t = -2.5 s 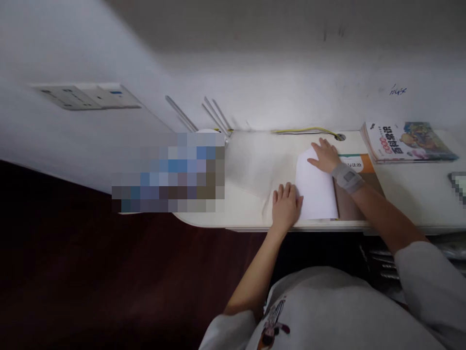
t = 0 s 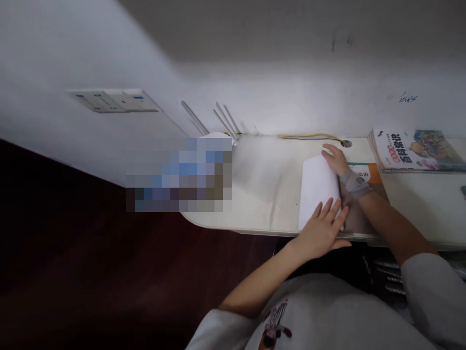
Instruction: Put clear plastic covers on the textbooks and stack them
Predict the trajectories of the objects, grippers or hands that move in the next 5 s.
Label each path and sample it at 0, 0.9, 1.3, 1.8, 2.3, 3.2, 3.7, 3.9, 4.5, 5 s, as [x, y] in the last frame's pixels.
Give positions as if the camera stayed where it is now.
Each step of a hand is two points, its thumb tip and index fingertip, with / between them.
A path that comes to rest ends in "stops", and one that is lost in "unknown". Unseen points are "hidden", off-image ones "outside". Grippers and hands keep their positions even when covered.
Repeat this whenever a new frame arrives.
green illustrated textbook with clear cover: [341, 196] [340, 196] [338, 196] [337, 196] [335, 197] [361, 201] [364, 198] [343, 195] [337, 195] [338, 193]
left hand: [346, 236]/[344, 207] [326, 226]/[332, 210] [321, 224]/[326, 209] [321, 224]/[326, 211] [318, 227]/[321, 210] [326, 178]/[333, 173] [329, 181]/[323, 176] [309, 186]/[301, 191] [307, 181]/[303, 169] [305, 184]/[299, 176]
right hand: [323, 151]/[321, 145] [320, 178]/[322, 161] [319, 177]/[322, 160] [314, 178]/[318, 161] [311, 181]/[318, 164] [351, 224]/[355, 202] [397, 211]/[398, 212] [379, 194]/[382, 195] [365, 183]/[370, 171] [368, 185]/[370, 179]

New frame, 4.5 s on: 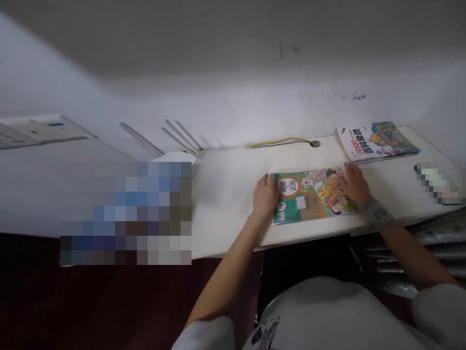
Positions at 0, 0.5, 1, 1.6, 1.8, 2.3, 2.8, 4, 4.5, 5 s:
left hand: [281, 187]/[276, 175] [280, 190]/[274, 183] [275, 171]/[276, 171] [273, 172]/[273, 170] [284, 177]/[281, 165] [312, 191]/[305, 178] [299, 185]/[290, 175] [274, 175]/[268, 165] [278, 172]/[279, 168] [279, 173]/[276, 176]
right hand: [337, 178]/[340, 166] [340, 179]/[342, 173] [337, 164]/[340, 161] [335, 162]/[334, 162] [335, 163]/[332, 161] [321, 168]/[317, 159] [319, 180]/[319, 170] [319, 178]/[319, 169] [322, 172]/[320, 166] [336, 167]/[335, 170]

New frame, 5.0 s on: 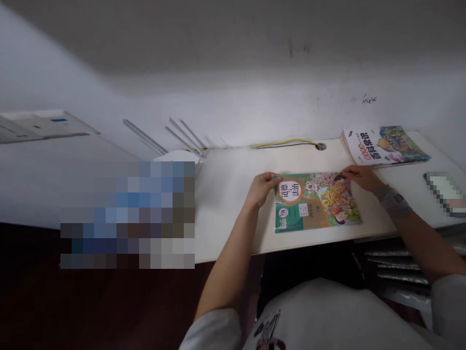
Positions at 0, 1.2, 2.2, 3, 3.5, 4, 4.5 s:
green illustrated textbook with clear cover: [316, 201] [318, 202] [316, 201] [320, 204] [357, 150] [390, 141] [387, 143]
left hand: [285, 178]/[281, 180] [305, 185]/[302, 175] [288, 171]/[285, 177] [285, 204]/[281, 200] [313, 166]/[309, 163] [357, 142]/[352, 145] [345, 151]/[341, 150]
right hand: [344, 174]/[342, 177] [329, 186]/[326, 173] [332, 185]/[330, 172] [329, 185]/[328, 173] [408, 181]/[410, 170] [378, 160]/[388, 155] [378, 162]/[385, 156]

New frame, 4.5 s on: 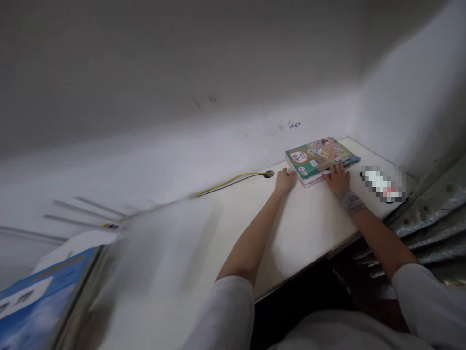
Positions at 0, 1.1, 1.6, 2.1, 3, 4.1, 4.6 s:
clear plastic book cover: hidden [216, 230] [229, 257] [237, 251] [226, 263] [232, 271] [232, 271]
blue textbook with oil rig picture: [38, 301] [38, 301] [38, 301] [38, 301] [38, 301] outside [138, 269]
left hand: [293, 172]/[291, 171] [203, 241]/[224, 226] [174, 286]/[155, 279] [249, 268]/[235, 251] [246, 276]/[236, 253] outside [116, 286]/[130, 255]
right hand: [325, 174]/[331, 165] [241, 274]/[255, 230] [262, 294]/[250, 264] [278, 231]/[275, 208] [273, 252]/[257, 251] [281, 273]/[272, 256] [281, 270]/[273, 251]

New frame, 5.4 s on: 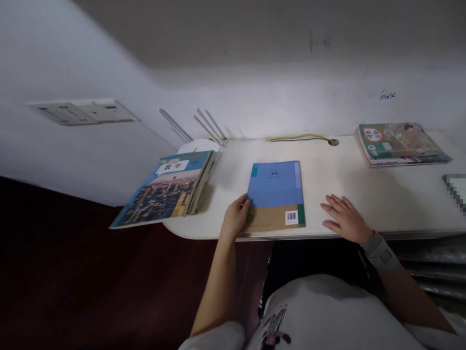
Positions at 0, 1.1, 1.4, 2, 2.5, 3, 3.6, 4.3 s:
clear plastic book cover: [295, 199] [306, 197] [305, 197] [305, 197] stops
blue textbook with oil rig picture: [275, 196] [297, 193] [297, 193] [301, 196] [303, 196] stops
left hand: [250, 201]/[251, 195] [321, 216]/[330, 208] [325, 216]/[333, 208] [333, 222]/[340, 213] [335, 222]/[345, 213] [274, 194]/[269, 182] [259, 195]/[251, 182] [254, 197]/[258, 189]

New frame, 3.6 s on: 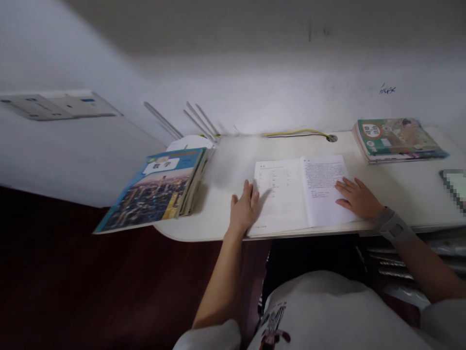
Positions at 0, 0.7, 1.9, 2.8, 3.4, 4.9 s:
clear plastic book cover: [299, 196] [300, 196] [306, 197] [309, 194] [311, 194] [315, 198]
blue textbook with oil rig picture: [304, 194] [305, 195] [309, 193] [313, 193] [316, 193] [322, 186]
left hand: [257, 194]/[248, 180] [252, 196]/[256, 187] [283, 196]/[271, 180] [268, 197]/[257, 181] [271, 196]/[265, 185] [329, 163]/[329, 165]
right hand: [338, 200]/[333, 188] [326, 208]/[324, 187] [327, 210]/[326, 183] [336, 210]/[333, 183] [338, 210]/[335, 184] [372, 160]/[347, 157]

